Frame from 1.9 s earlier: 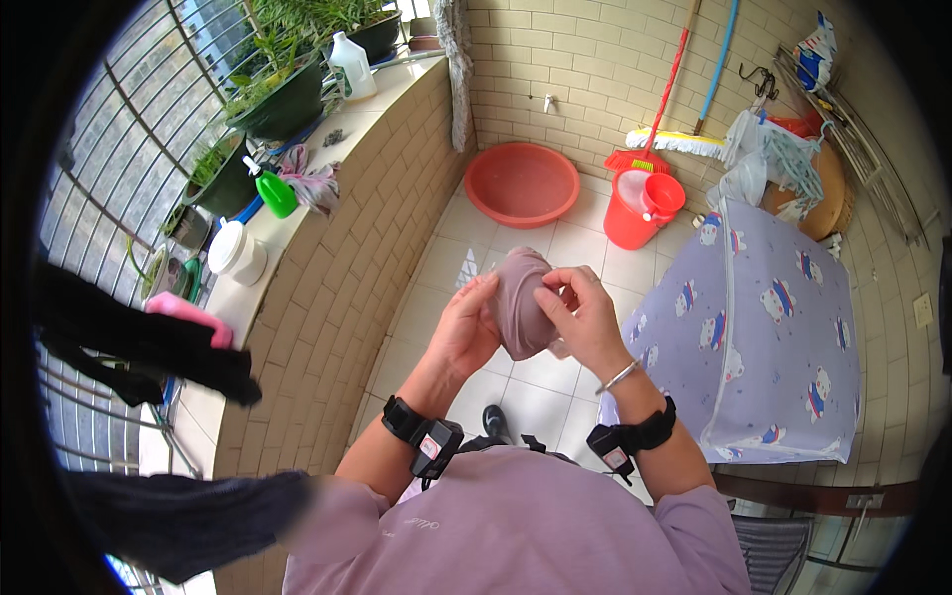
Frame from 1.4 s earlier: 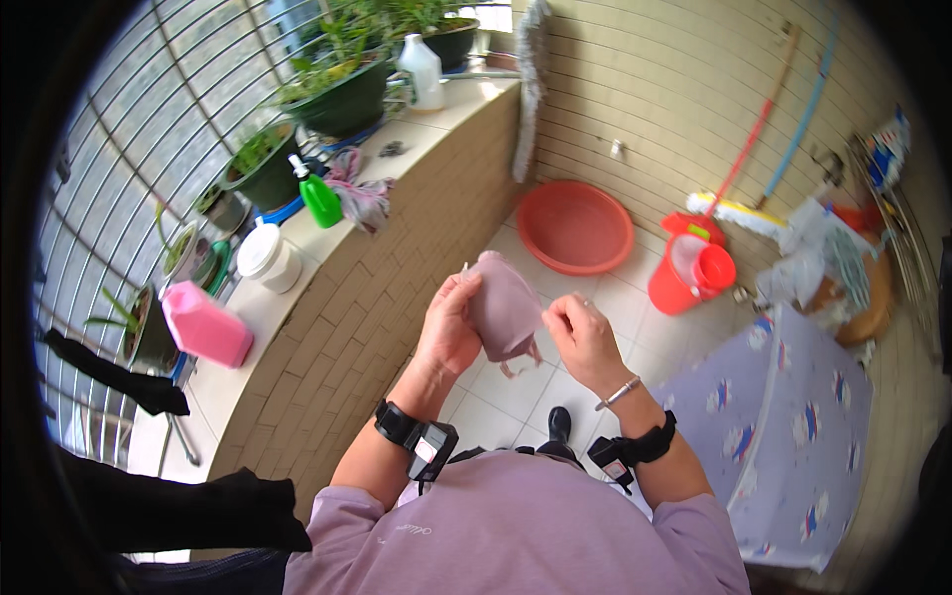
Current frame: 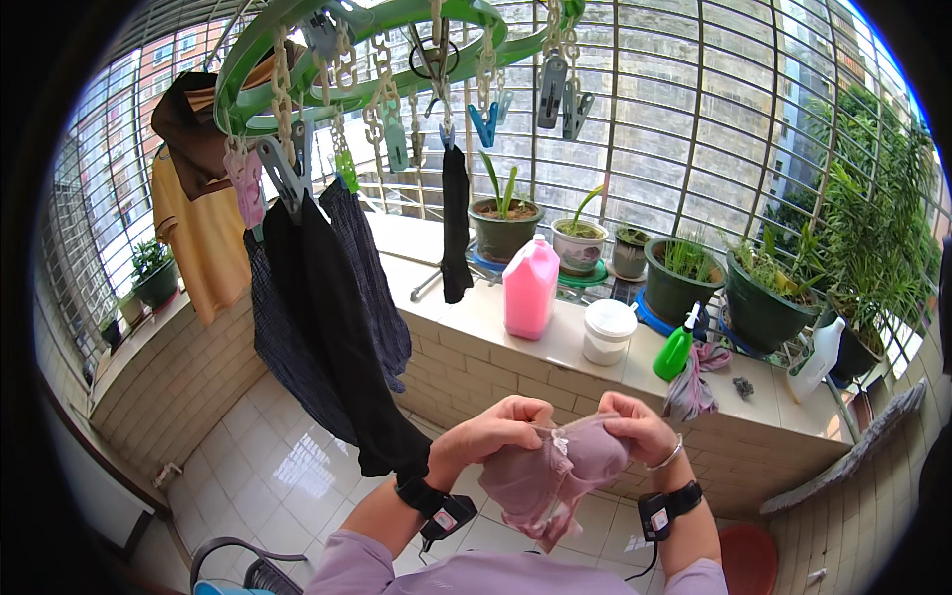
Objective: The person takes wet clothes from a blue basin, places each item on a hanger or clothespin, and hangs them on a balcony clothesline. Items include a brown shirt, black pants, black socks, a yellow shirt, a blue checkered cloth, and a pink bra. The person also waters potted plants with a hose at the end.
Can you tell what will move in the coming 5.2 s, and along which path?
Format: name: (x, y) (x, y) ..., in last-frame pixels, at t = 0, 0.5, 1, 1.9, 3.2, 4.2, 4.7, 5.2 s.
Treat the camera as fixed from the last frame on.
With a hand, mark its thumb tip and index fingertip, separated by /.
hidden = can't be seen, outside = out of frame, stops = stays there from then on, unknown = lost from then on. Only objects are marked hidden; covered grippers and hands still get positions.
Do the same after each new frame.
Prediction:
pink bra: (553, 469) (562, 392) (535, 338) (532, 257) (514, 244) (509, 258) (483, 241) (476, 238)
green round clothespin hanger: (390, 62) (390, 62) (390, 62) (416, 28) (459, 24) (421, 30) (395, 39) (388, 31)
left hand: (541, 441)/(521, 434) (545, 354)/(554, 350) (576, 272)/(572, 277) (603, 164)/(590, 168) (570, 123)/(558, 128) (495, 271)/(497, 289) (421, 322)/(391, 308) (480, 145)/(410, 135)
right hand: (606, 419)/(608, 417) (564, 343)/(570, 334) (585, 268)/(571, 257) (566, 66)/(528, 97) (579, 56)/(536, 70) (564, 126)/(547, 125) (559, 124)/(544, 122) (538, 132)/(525, 135)

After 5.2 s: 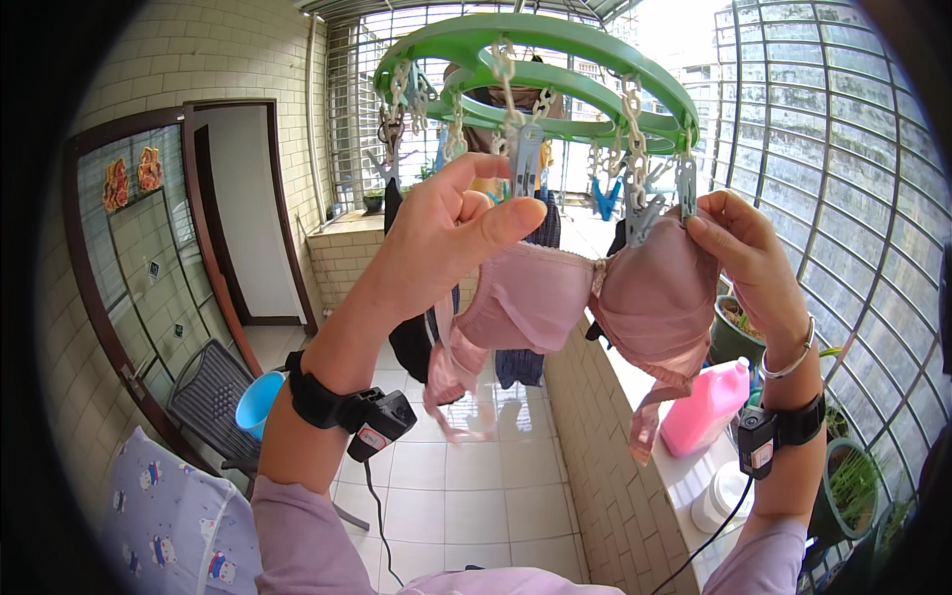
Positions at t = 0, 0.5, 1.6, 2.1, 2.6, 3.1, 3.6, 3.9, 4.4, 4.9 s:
pink bra: (595, 300) (596, 302) (517, 290) (535, 289) (552, 310) (552, 310) (552, 310) hidden hidden hidden
green round clothespin hanger: (535, 82) (531, 96) (495, 105) (528, 131) (528, 131) (528, 131) hidden hidden hidden hidden
left hand: (530, 200)/(521, 178) (527, 190)/(536, 209) (438, 225)/(441, 222) (463, 213)/(469, 189) (369, 399)/(375, 395) (302, 431)/(304, 430) (281, 405)/(282, 404) (277, 405)/(278, 406) (319, 334)/(320, 335) (354, 291)/(354, 293)
right hand: (694, 219)/(688, 220) (689, 191)/(703, 162) (476, 152)/(491, 174) (541, 179)/(534, 181) (609, 508)/(586, 491) (483, 472)/(472, 470) (370, 386)/(367, 395) (365, 344)/(361, 353) (408, 280)/(403, 285) (429, 258)/(424, 261)

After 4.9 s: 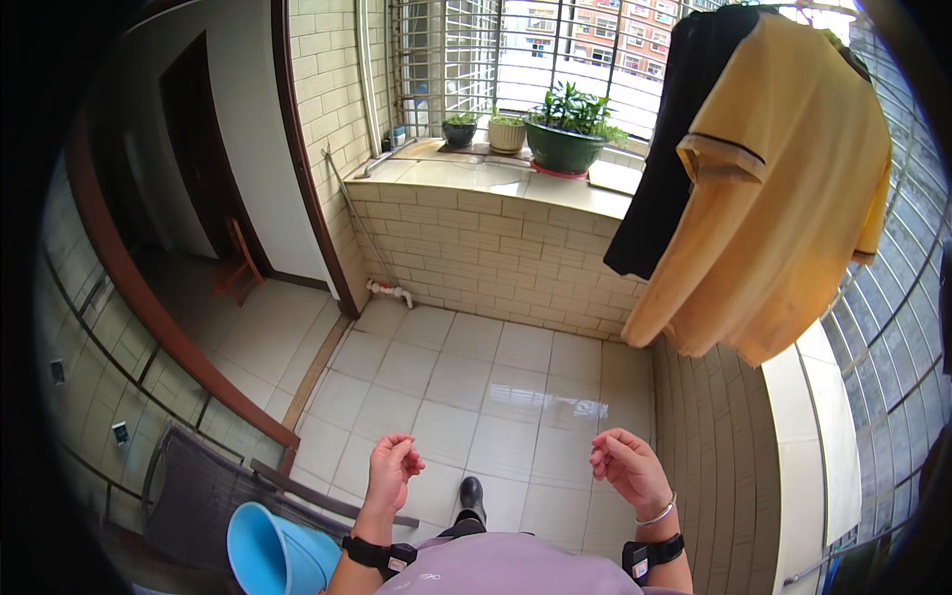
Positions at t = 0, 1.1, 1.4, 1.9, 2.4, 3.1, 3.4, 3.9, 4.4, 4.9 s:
forked metal clothes pole: (361, 235) (361, 235) (361, 235) (361, 235) (335, 223) (369, 188) (419, 179) (500, 200) (566, 203) (609, 152)
left hand: (406, 443)/(405, 442) (372, 256)/(373, 257) (364, 240)/(363, 242) (337, 197)/(328, 207) (336, 196)/(330, 204) (369, 150)/(368, 155) (410, 131)/(412, 139) (465, 121)/(470, 130) (448, 114)/(459, 119) (418, 121)/(426, 127)
right hand: (613, 440)/(598, 444) (519, 210)/(515, 213) (507, 199)/(503, 202) (479, 174)/(475, 175) (472, 172)/(469, 173) (458, 172)/(454, 174) (456, 179)/(458, 183) (482, 232)/(485, 237) (490, 219)/(493, 221) (485, 184)/(483, 185)

